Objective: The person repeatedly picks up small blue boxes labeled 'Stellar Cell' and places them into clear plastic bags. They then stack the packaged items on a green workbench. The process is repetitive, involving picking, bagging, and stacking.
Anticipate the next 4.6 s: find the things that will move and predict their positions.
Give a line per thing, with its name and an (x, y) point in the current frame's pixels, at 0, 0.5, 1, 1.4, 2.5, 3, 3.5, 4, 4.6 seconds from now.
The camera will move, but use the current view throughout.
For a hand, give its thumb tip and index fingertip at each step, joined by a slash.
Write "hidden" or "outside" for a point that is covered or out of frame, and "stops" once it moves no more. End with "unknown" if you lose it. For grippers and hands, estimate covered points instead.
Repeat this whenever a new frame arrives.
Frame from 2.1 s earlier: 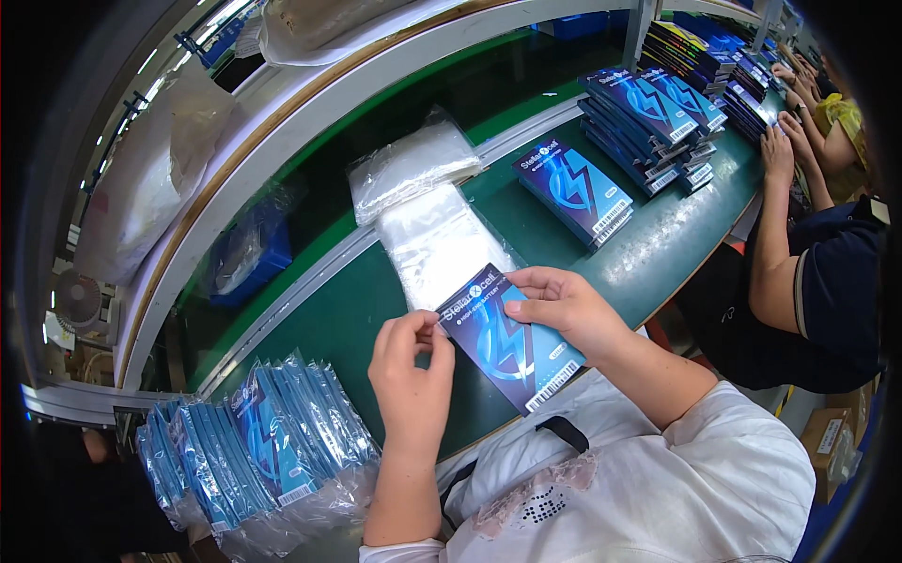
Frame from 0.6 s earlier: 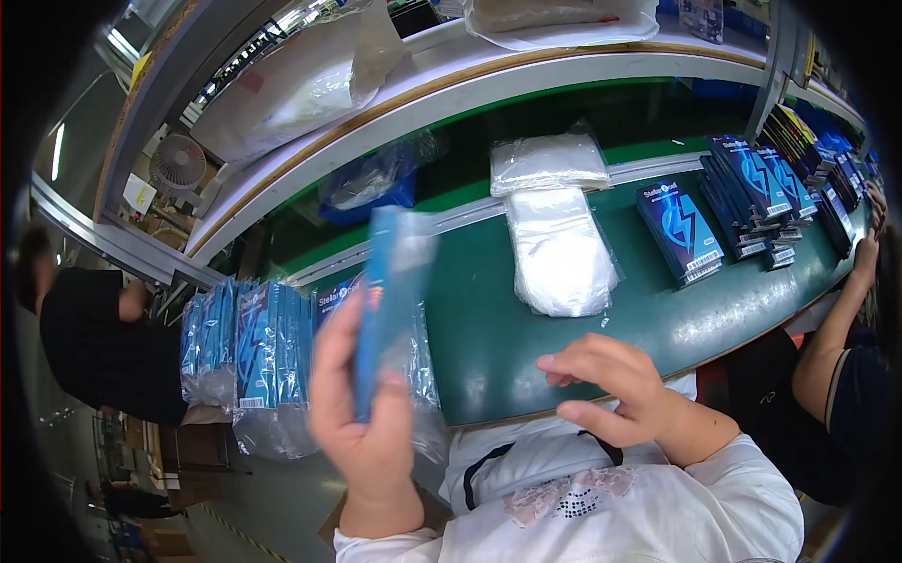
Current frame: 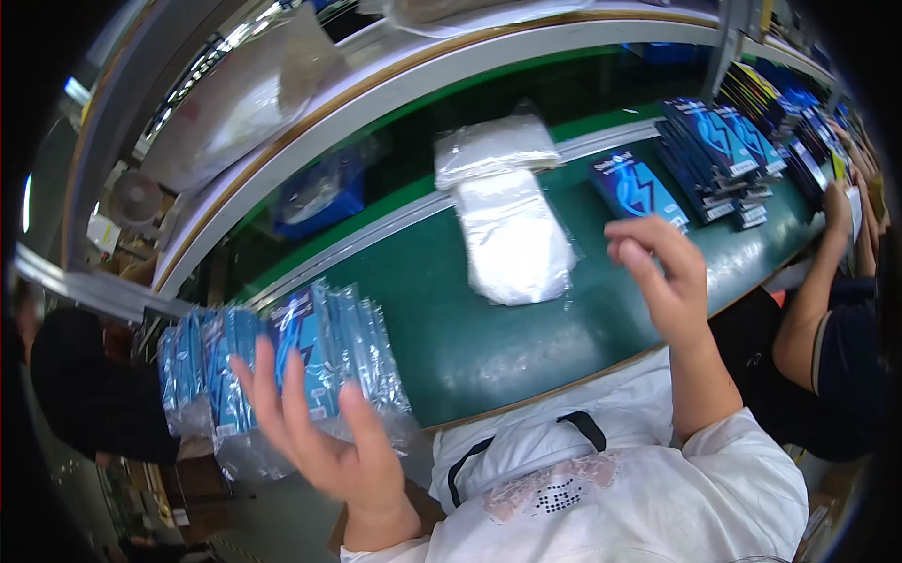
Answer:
blue Stellar Cell box: (637, 190) (624, 173) (568, 349) (558, 324) (583, 324) (280, 361) (283, 342) (296, 341) (296, 341)
blue Stellar Cell box: hidden (617, 209) (617, 209) (617, 209) (617, 209) (617, 209) (617, 209) (614, 189) (616, 289)
clear plastic bag: (513, 236) (510, 233) (512, 229) (503, 231) (584, 335) (282, 361) (286, 356) (298, 353) (298, 353)
left hand: (362, 393)/(303, 360) (500, 297)/(506, 279) (500, 283)/(497, 271) (482, 290)/(483, 277) (530, 317)/(554, 298) (306, 407)/(251, 353) (312, 380)/(274, 341) (498, 302)/(508, 287) (489, 298)/(498, 284)
right hand: (623, 250)/(616, 234) (611, 207)/(645, 158) (583, 322)/(544, 296) (566, 299)/(542, 271) (613, 308)/(608, 314) (521, 404)/(489, 377) (563, 320)/(547, 305) (623, 220)/(630, 173) (616, 256)/(576, 262)

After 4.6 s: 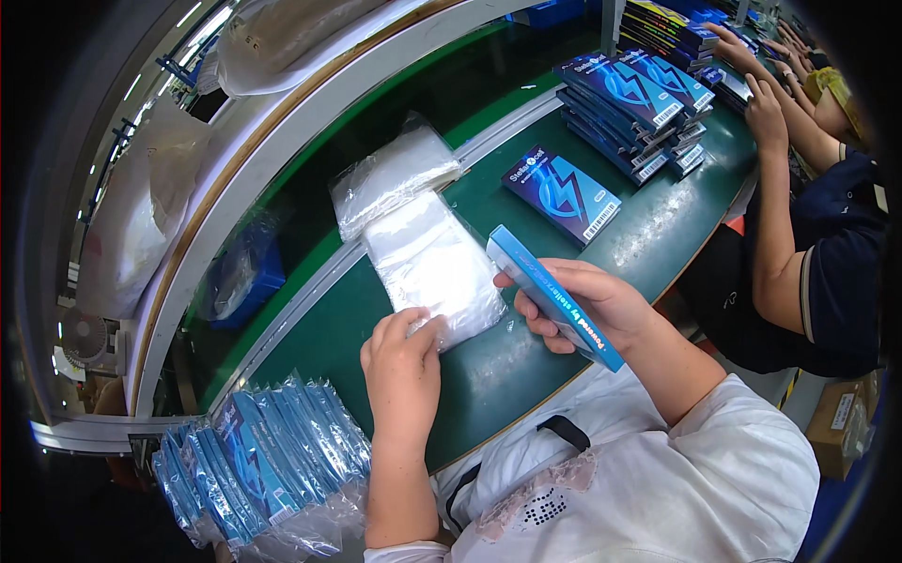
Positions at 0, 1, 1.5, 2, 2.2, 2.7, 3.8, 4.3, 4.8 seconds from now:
blue Stellar Cell box: (557, 298) (498, 338) (447, 332) (549, 278) (530, 335) (244, 461) (254, 461) stops
blue Stellar Cell box: (561, 194) (561, 194) (561, 194) (561, 194) (561, 194) (561, 194) (537, 255) (475, 355) (491, 332)
clear plastic bag: (434, 272) (426, 261) (393, 254) (554, 305) (525, 355) (246, 472) (259, 476) stops
clear plastic bag: hidden hidden hidden (434, 270) (434, 270) (434, 270) (434, 270) (422, 255) (422, 260)
left hand: (429, 340)/(434, 322) (411, 330)/(409, 314) (419, 338)/(421, 312) (470, 374)/(512, 353) (442, 360)/(504, 337) (268, 495)/(230, 465) (424, 326)/(420, 305) (422, 328)/(416, 306) (433, 312)/(422, 292)
right hand: (546, 265)/(505, 282) (495, 316)/(465, 283) (461, 337)/(470, 342) (574, 309)/(551, 302) (483, 446)/(457, 438) (502, 426)/(470, 399) (547, 219)/(524, 221) (475, 330)/(441, 304) (478, 311)/(440, 285)

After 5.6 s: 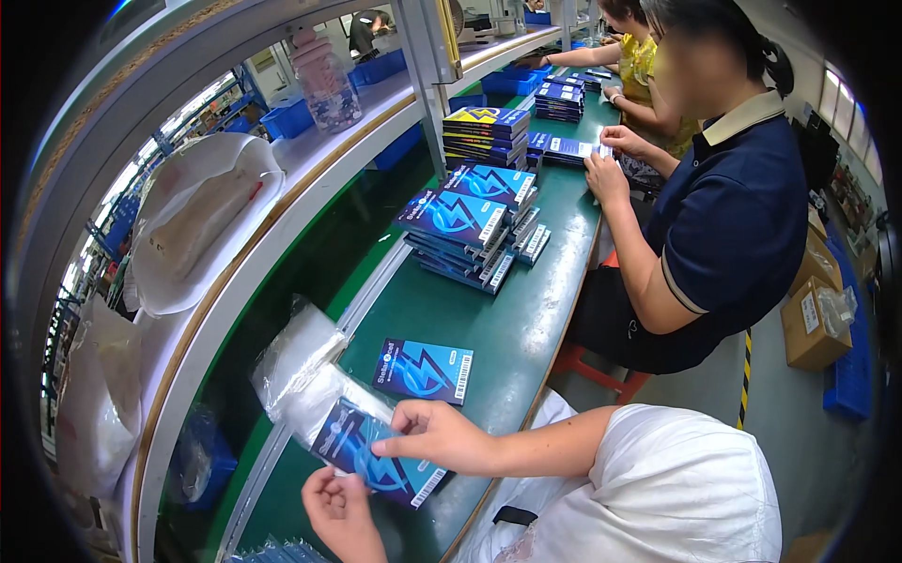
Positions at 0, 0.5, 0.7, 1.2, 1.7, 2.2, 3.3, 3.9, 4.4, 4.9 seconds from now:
blue Stellar Cell box: (378, 453) (338, 447) (436, 438) (280, 561) outside stops
blue Stellar Cell box: (423, 372) (423, 372) (423, 372) (423, 372) (423, 372) (412, 366) (434, 481) (396, 477) (458, 464) outside
clear plastic bag: (335, 415) (319, 439) (424, 474) (284, 545) outside outside stops
clear plastic bag: hidden hidden (347, 432) (347, 432) (347, 432) (347, 432) (346, 428) (351, 452) (475, 457) outside
left hand: (343, 477)/(328, 467) (376, 496)/(381, 469) (376, 490)/(394, 463) outside outside (401, 500)/(392, 480) (370, 487)/(361, 476) (381, 482)/(367, 469) (419, 496)/(427, 455) outside
right hand: (377, 444)/(390, 443) (396, 480)/(343, 410) (410, 462)/(384, 450) outside (454, 527)/(420, 519) (429, 397)/(416, 337) (431, 467)/(397, 451) (410, 477)/(409, 467) (492, 434)/(470, 443) outside

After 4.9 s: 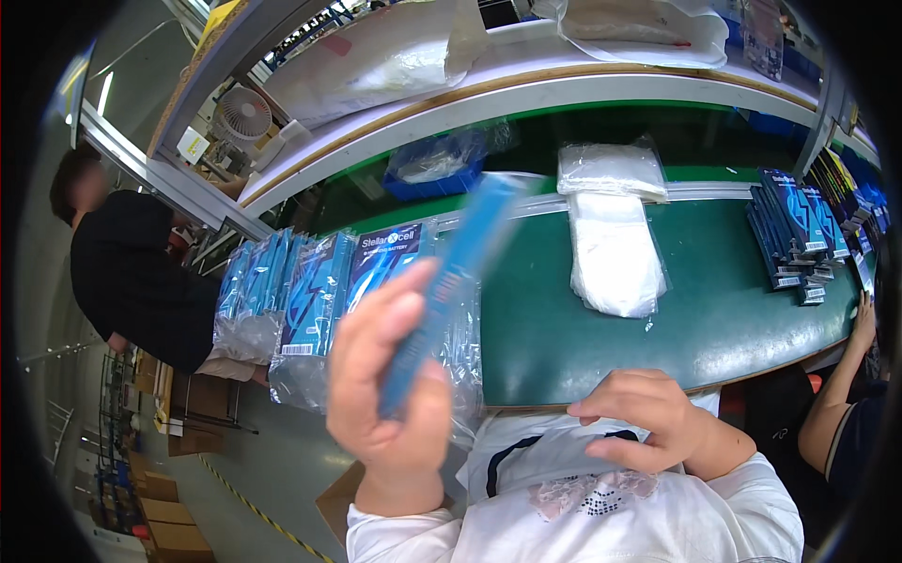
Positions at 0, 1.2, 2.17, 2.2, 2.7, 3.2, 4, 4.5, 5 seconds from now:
stack of bagged blue boxes: (364, 324) (383, 313) (388, 303) (388, 303) (378, 270) stops
left hand: (433, 364)/(405, 289) (321, 330)/(351, 326) (328, 311)/(357, 313) (327, 310)/(356, 312) (319, 294)/(345, 294) (307, 291)/(334, 288) (287, 258)/(319, 242) (322, 295)/(347, 282) (318, 298)/(343, 285)
right hand: (590, 452)/(578, 412) (449, 306)/(476, 297) (444, 300)/(462, 308) (442, 299)/(463, 309) (417, 253)/(441, 275) (448, 236)/(470, 254) (439, 221)/(457, 202) (498, 242)/(495, 231) (506, 250)/(506, 241)

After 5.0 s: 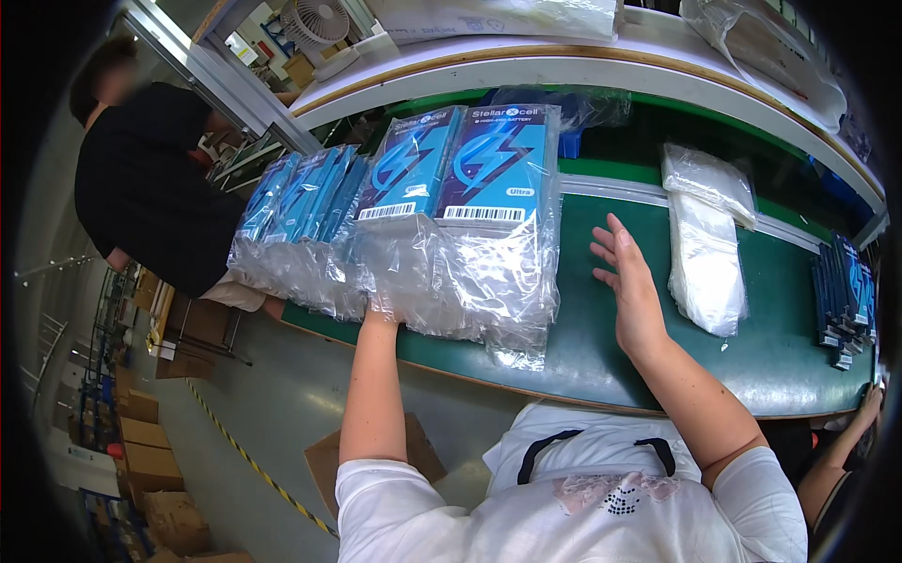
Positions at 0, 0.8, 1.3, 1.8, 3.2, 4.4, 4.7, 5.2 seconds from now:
pack of clear plastic bags: (709, 180) (709, 180) (709, 180) (709, 180) (709, 180) (695, 154) (689, 155) (707, 186)
left hand: (372, 233)/(401, 224) (347, 229)/(377, 222) (344, 229)/(372, 221) (358, 237)/(390, 227) (398, 359)/(365, 342) (701, 350)/(725, 311) (704, 336)/(726, 294) (694, 328)/(713, 288)
right hand: (626, 231)/(608, 221) (601, 236)/(591, 226) (582, 227)/(547, 234) (546, 218)/(517, 234) (706, 325)/(691, 300) (734, 154)/(727, 152) (732, 154)/(724, 155) (736, 240)/(750, 199)

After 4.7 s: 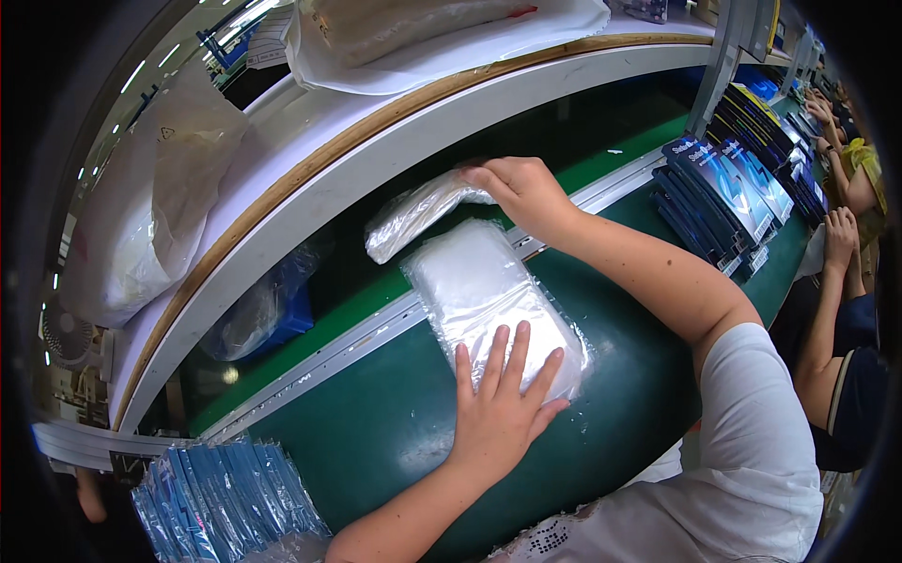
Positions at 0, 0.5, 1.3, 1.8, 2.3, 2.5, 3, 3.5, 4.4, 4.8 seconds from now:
blue Stellar Cell box: (757, 179) (757, 179) (735, 183) (660, 193) (763, 181) (646, 383) (534, 453) (538, 405) (638, 372) (400, 437)
blue Stellar Cell box: (719, 186) (719, 186) (719, 186) (617, 234) (625, 229) stops
clear plastic bag: (493, 310) (493, 310) (493, 310) (493, 310) (500, 339) (502, 339) (506, 326) (499, 321) (610, 402) (401, 448)
pack of clear plastic bags: (426, 211) (461, 245) (452, 240) stops
pile of blue Stellar Cell boxes: (719, 204) (719, 204) (713, 215) (639, 253) (639, 243) stops
left hand: (560, 408)/(559, 353) (543, 409)/(540, 353) (516, 426)/(507, 366) (489, 411)/(495, 390) (471, 412)/(485, 390) (475, 399)/(484, 380) (480, 397)/(481, 377) (473, 400)/(478, 378) (513, 490)/(532, 429) (427, 498)/(382, 438)
right hand: (470, 176)/(466, 178) (530, 297)/(521, 226) (760, 196)/(741, 198) (695, 209)/(695, 213) (792, 246)/(757, 213) (695, 442)/(644, 330) (563, 462)/(505, 393) (557, 414)/(533, 355) (615, 487)/(608, 483) outside

